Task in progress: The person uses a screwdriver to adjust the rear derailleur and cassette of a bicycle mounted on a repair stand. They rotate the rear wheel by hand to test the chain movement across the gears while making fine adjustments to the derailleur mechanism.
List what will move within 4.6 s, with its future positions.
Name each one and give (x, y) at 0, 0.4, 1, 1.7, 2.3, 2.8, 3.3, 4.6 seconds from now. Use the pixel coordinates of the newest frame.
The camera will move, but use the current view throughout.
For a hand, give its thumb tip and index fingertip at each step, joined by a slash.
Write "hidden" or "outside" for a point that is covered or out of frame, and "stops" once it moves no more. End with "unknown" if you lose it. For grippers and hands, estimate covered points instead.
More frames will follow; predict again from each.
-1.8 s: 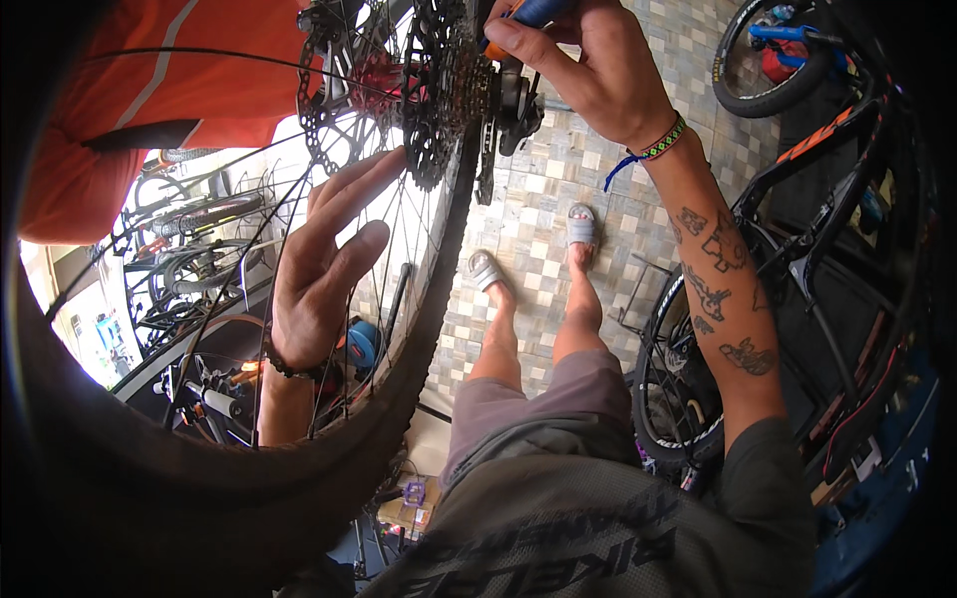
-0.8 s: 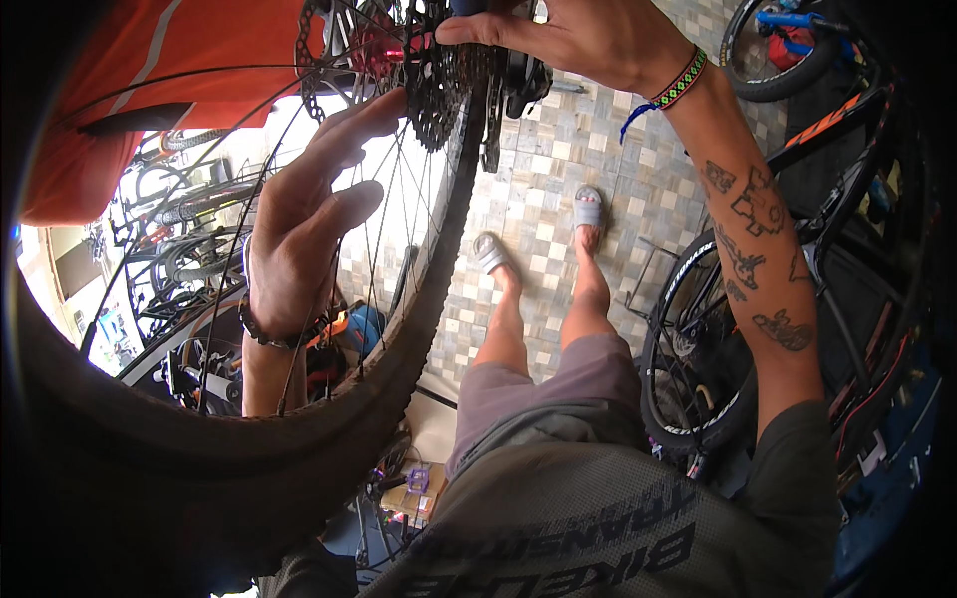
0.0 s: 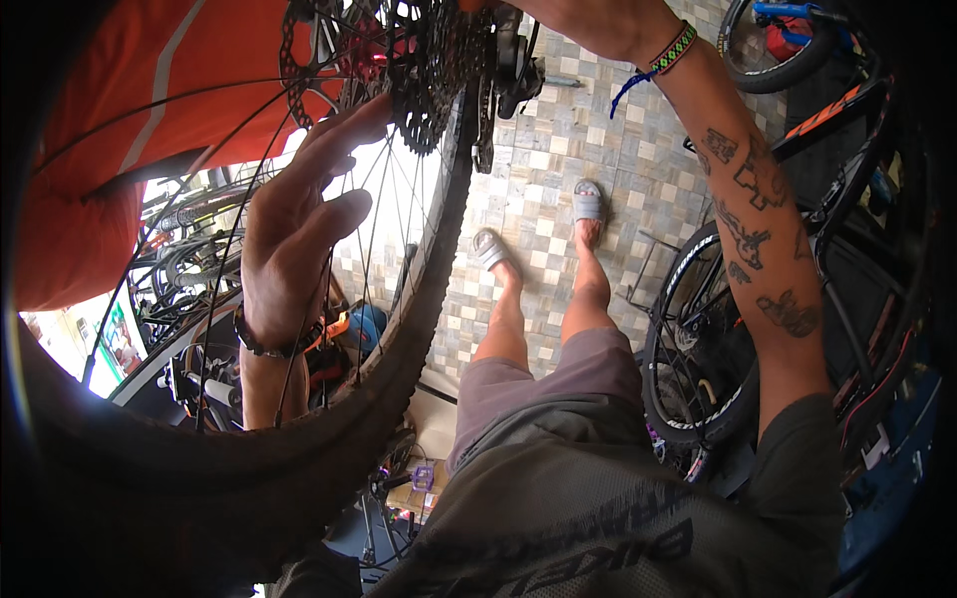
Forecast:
blue and orange screwdriver: (476, 4) outside (478, 65) (670, 145) (605, 143) (582, 49) (535, 56) (508, 96)
rear bicycle wheel with knobby tire and red hub: (269, 269) (263, 259) (247, 258) (245, 233) (225, 184) (271, 141) (251, 161) (239, 167)
left hand: (361, 208)/(377, 109) (364, 203)/(378, 107) (367, 211)/(381, 109) (388, 132)/(383, 121) (409, 113)/(396, 107) (363, 254)/(384, 235) (404, 314)/(412, 272) (304, 345)/(307, 303)
right hand: outside (472, 0)/outside (473, 90)/(483, 49) (626, 133)/(630, 137) (559, 132)/(561, 135) (509, 50)/(560, 46) (493, 87)/(516, 78) (431, 102)/(459, 107)

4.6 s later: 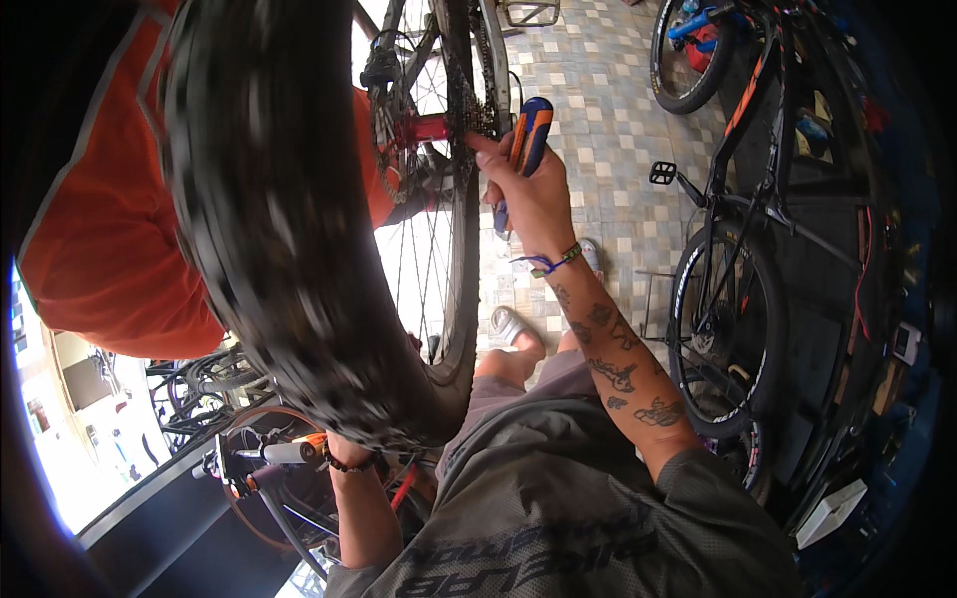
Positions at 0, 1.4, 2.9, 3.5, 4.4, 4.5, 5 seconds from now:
blue and orange screwdriver: (526, 147) (497, 56) (492, 74) (494, 63) (486, 82) (485, 73) (478, 80)
rear bicycle wheel with knobby tire and red hub: (314, 224) (312, 257) (304, 262) (298, 266) (288, 270) stops
left hand: (379, 380)/(376, 345) (318, 447)/(304, 396) (318, 449)/(292, 391) (318, 444)/(291, 391) (308, 467)/(270, 401) (307, 468)/(270, 401) (284, 461)/(266, 409)
right hand: (479, 157)/(497, 159) (471, 63)/(490, 36) (478, 53)/(497, 28) (461, 95)/(478, 58) (467, 50)/(475, 21) (469, 43)/(476, 14) (460, 68)/(473, 35)

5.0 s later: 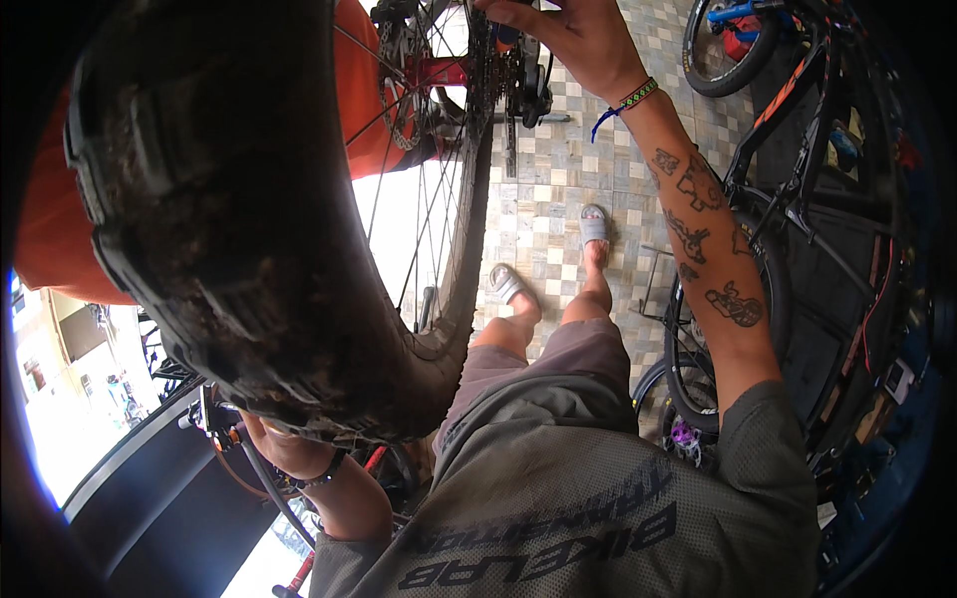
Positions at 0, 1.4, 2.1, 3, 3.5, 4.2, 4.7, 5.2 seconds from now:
blue and orange screwdriver: (508, 22) (514, 19) (549, 60) (543, 51) (532, 68) (530, 58) (519, 61) (550, 40)
rear bicycle wheel with knobby tire and red hub: (269, 217) (260, 225) (299, 224) (295, 229) (303, 228) (295, 226) (280, 234) (279, 234)
left hand: (261, 426)/(244, 368) (246, 425)/(245, 379) (285, 425)/(262, 348) (284, 430)/(260, 352) (286, 422)/(264, 347) (277, 416)/(253, 350) (274, 440)/(252, 374) (279, 443)/(252, 371)
right hand: (489, 6)/outside outside (512, 79)/(525, 74) (514, 68)/(523, 69) (509, 79)/(523, 64) (506, 73)/(518, 57) (506, 70)/(515, 56) (521, 50)/(532, 45)

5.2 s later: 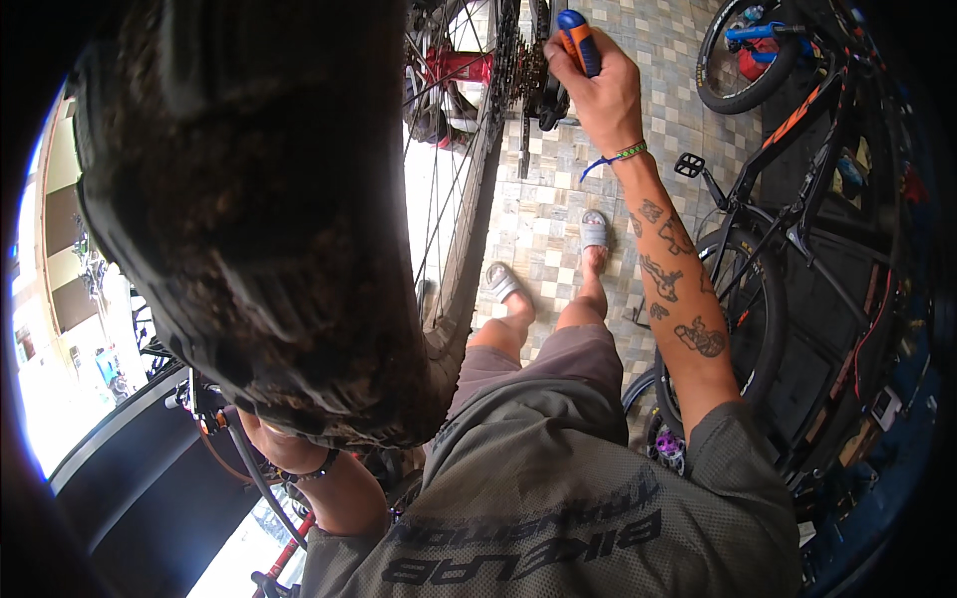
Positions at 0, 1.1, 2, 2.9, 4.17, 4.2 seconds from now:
blue and orange screwdriver: (579, 45) (636, 36) hidden hidden (553, 182) (553, 182)
rear bicycle wheel with knobby tire and red hub: (284, 217) (326, 184) (537, 92) (420, 59) stops
silver metal pedal with crank: hidden outside hidden hidden (590, 21) (590, 21)
left hand: (275, 434)/(249, 357) (465, 371)/(444, 359) (488, 398)/(449, 403) (616, 269)/(596, 272) (524, 168)/(529, 172) (524, 166)/(529, 171)
right hand: (549, 52)/(560, 47) (620, 29)/(626, 5) outside (627, 36)/(618, 13) (608, 29)/(596, 15) (609, 30)/(598, 15)

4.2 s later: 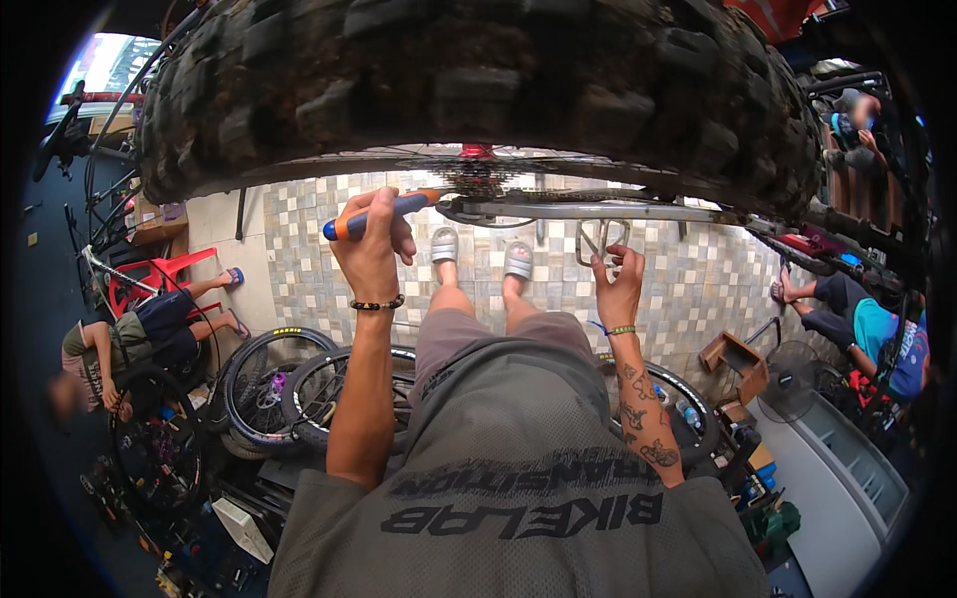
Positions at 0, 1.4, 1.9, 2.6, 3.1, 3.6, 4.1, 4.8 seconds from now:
blue and orange screwdriver: (383, 214) (382, 192) (394, 190) hidden hidden hidden hidden hidden
left hand: (386, 190)/(395, 194) (391, 166)/(398, 178) (401, 167)/(410, 177) (346, 233)/(345, 211) (330, 282)/(331, 261) (333, 261)/(338, 264) (334, 282)/(329, 279) (329, 288)/(329, 286)
right hand: (595, 258)/(611, 249) (581, 248)/(610, 228) (575, 248)/(607, 230) (558, 245)/(585, 227) (562, 244)/(586, 220) (567, 248)/(593, 226) (568, 250)/(594, 230) (566, 254)/(594, 234)

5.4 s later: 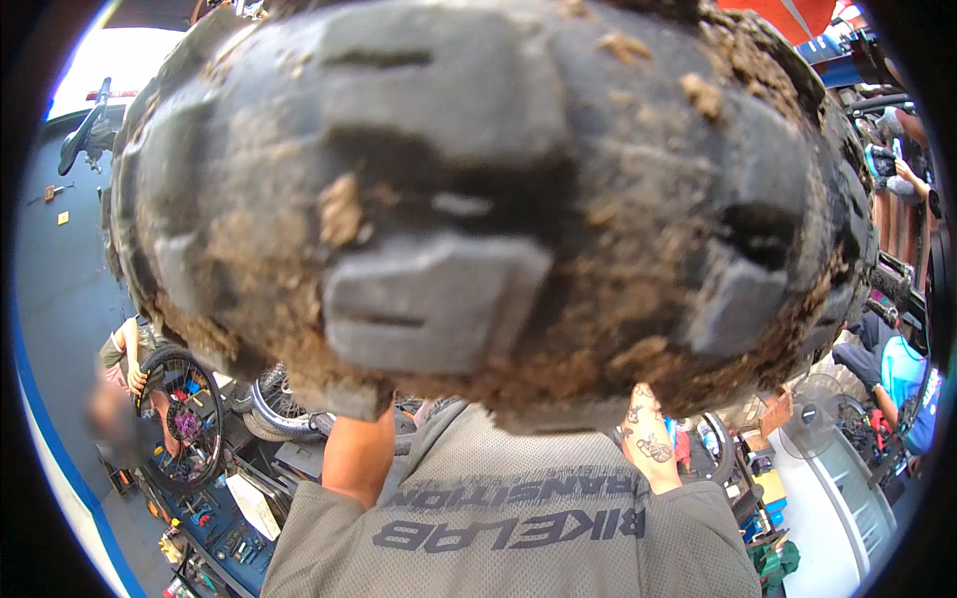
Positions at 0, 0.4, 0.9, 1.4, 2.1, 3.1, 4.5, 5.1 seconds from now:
blue and orange screwdriver: hidden hidden hidden (394, 218) (402, 224) (406, 222) (420, 224) (408, 206)
left hand: (361, 288)/(367, 285) (378, 245)/(391, 242) (386, 222)/(401, 224) (386, 196)/(411, 203) (407, 201)/(421, 203) (393, 197)/(420, 202) (458, 216)/(440, 204) (432, 196)/(441, 187)
right hand: (593, 289)/(623, 269) (603, 286)/(636, 270) (610, 291)/(637, 278) (610, 290)/(638, 275) (612, 293)/(640, 277) (611, 297)/(637, 280) (575, 188)/(576, 177) (575, 185)/(575, 174)

